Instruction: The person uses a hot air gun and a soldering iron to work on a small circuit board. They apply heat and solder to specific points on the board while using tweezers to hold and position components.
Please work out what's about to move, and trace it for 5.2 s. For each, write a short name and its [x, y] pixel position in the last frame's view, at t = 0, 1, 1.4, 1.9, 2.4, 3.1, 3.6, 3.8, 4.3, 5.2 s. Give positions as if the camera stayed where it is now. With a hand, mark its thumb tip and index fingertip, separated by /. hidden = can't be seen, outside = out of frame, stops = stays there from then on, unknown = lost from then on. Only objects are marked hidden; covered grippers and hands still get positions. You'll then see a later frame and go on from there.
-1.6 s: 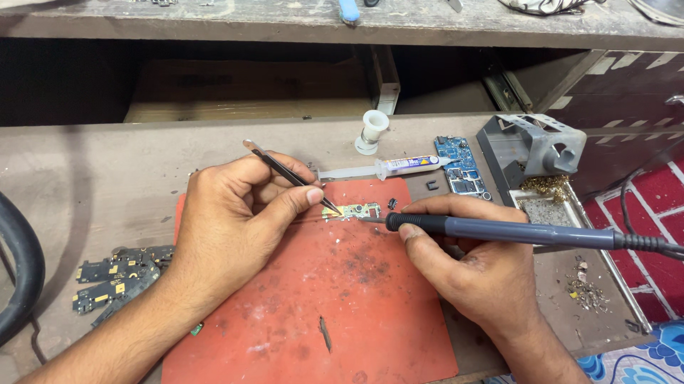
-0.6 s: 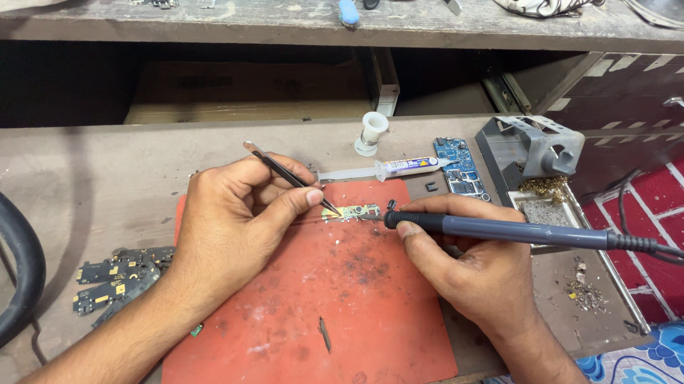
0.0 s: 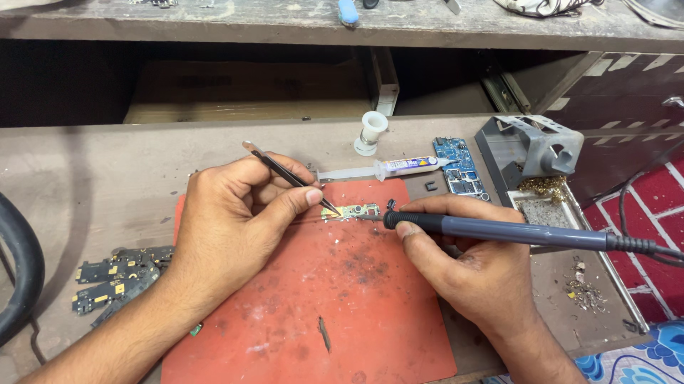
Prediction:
black tweezers: [291, 177] [292, 175] [321, 170] [340, 169] [341, 172] [344, 178] [342, 175] [346, 177] [321, 149] [336, 139]
blue-grey soldering iron: [498, 230] [513, 222] [517, 220] [519, 218] [520, 217] [526, 215] [527, 216] [526, 214] [550, 214] [556, 217]
small yellow-green circuit board: [351, 213] [351, 213] [348, 211] [351, 210] [353, 211] [359, 208] [358, 207] [360, 208] [383, 191] [387, 184]
left hand: [309, 191]/[308, 185] [310, 189]/[310, 184] [339, 187]/[335, 180] [358, 186]/[351, 181] [360, 191]/[351, 186] [363, 197]/[354, 186] [363, 192]/[349, 181] [366, 196]/[355, 184] [350, 163]/[348, 151] [353, 156]/[350, 144]
right hand: [406, 227]/[403, 211] [418, 212]/[415, 201] [422, 209]/[418, 199] [427, 208]/[422, 196] [428, 207]/[426, 195] [435, 203]/[431, 190] [434, 203]/[430, 190] [435, 203]/[429, 190] [472, 185]/[468, 172] [470, 185]/[466, 174]

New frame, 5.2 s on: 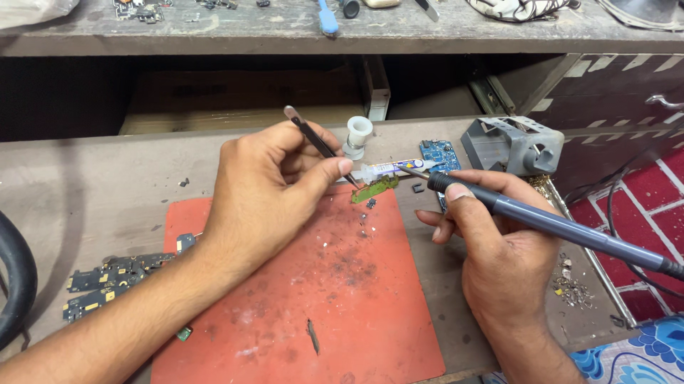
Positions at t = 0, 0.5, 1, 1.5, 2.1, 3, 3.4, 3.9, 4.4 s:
black tweezers: [322, 147] [313, 148] [289, 138] [256, 176] [312, 156] [340, 147] [304, 144] [326, 176] [321, 162]
small yellow-green circuit board: [374, 190] [374, 189] [364, 198] [335, 222] [331, 221] [340, 222] [332, 217] stops
left hand: [339, 163]/[336, 152] [331, 161]/[324, 160] [312, 150]/[310, 151] [275, 182]/[272, 186] [329, 178]/[324, 172] [352, 170]/[331, 175] [328, 161]/[315, 157] [331, 207]/[296, 192] [324, 194]/[324, 174]
right hand: [455, 190]/[451, 178] [452, 190]/[446, 179] [450, 190]/[443, 182] [445, 193]/[440, 182] stops

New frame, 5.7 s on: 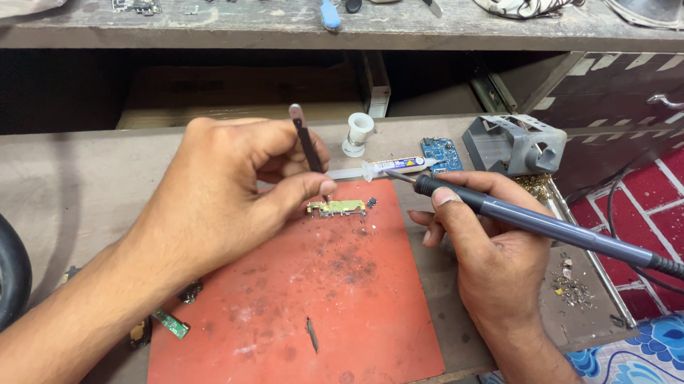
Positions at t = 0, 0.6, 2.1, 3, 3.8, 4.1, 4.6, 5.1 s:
black tweezers: [310, 154] [303, 158] [297, 156] stops
blue-grey soldering iron: [529, 221] [502, 220] [476, 230] [475, 229] [465, 234] stops
left hand: [322, 183]/[318, 164] [318, 178]/[313, 173] [313, 177]/[306, 171] stops
right hand: [442, 192]/[435, 182] [411, 209]/[406, 195] [386, 226]/[385, 212] [386, 222]/[383, 212] [375, 228]/[375, 215] stops

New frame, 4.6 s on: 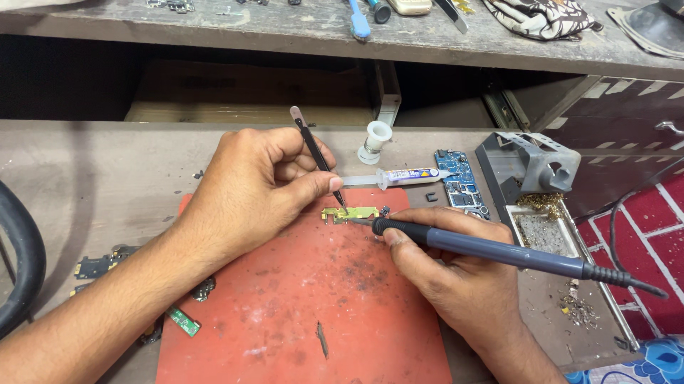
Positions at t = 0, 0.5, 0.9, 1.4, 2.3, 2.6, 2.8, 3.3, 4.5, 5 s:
right hand: [391, 237]/[391, 221] [393, 238]/[390, 222] [393, 236]/[390, 220] [396, 236]/[391, 220] [396, 237]/[394, 223] [394, 237]/[394, 221] [396, 238]/[396, 222] [395, 239]/[395, 223] [404, 238]/[402, 221] [406, 241]/[404, 222]

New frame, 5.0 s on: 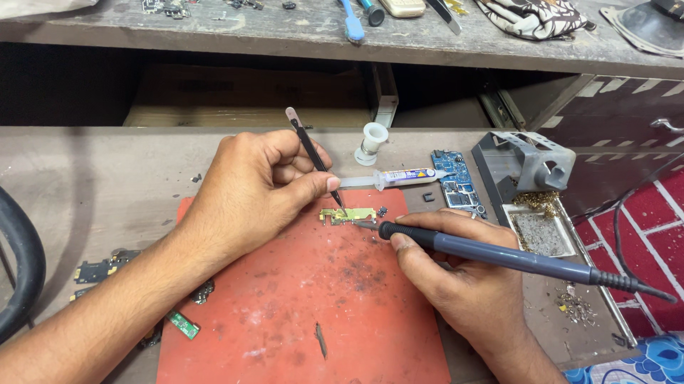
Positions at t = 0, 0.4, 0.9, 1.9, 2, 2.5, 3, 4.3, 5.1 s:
blue-grey soldering iron: [487, 253] [487, 252] [488, 251] [486, 250] [485, 251] [486, 251] [485, 250] [463, 253] [480, 252]
right hand: [402, 241]/[399, 223] [401, 240]/[400, 222] [400, 240]/[399, 225] [400, 238]/[399, 223] [400, 237]/[400, 222] [400, 238]/[399, 222] [400, 237]/[399, 222] [380, 242]/[378, 225] [391, 242]/[389, 228]

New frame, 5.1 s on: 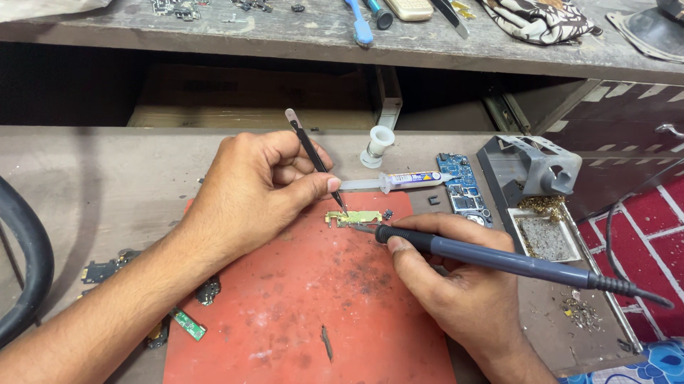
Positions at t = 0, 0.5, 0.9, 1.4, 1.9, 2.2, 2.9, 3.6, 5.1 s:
right hand: [397, 245]/[395, 231] [397, 248]/[393, 228] [398, 249]/[393, 229] [396, 243]/[393, 223] [397, 244]/[393, 223] [396, 244]/[393, 224] [396, 243]/[394, 223] [407, 237]/[405, 220] [406, 241]/[405, 226]

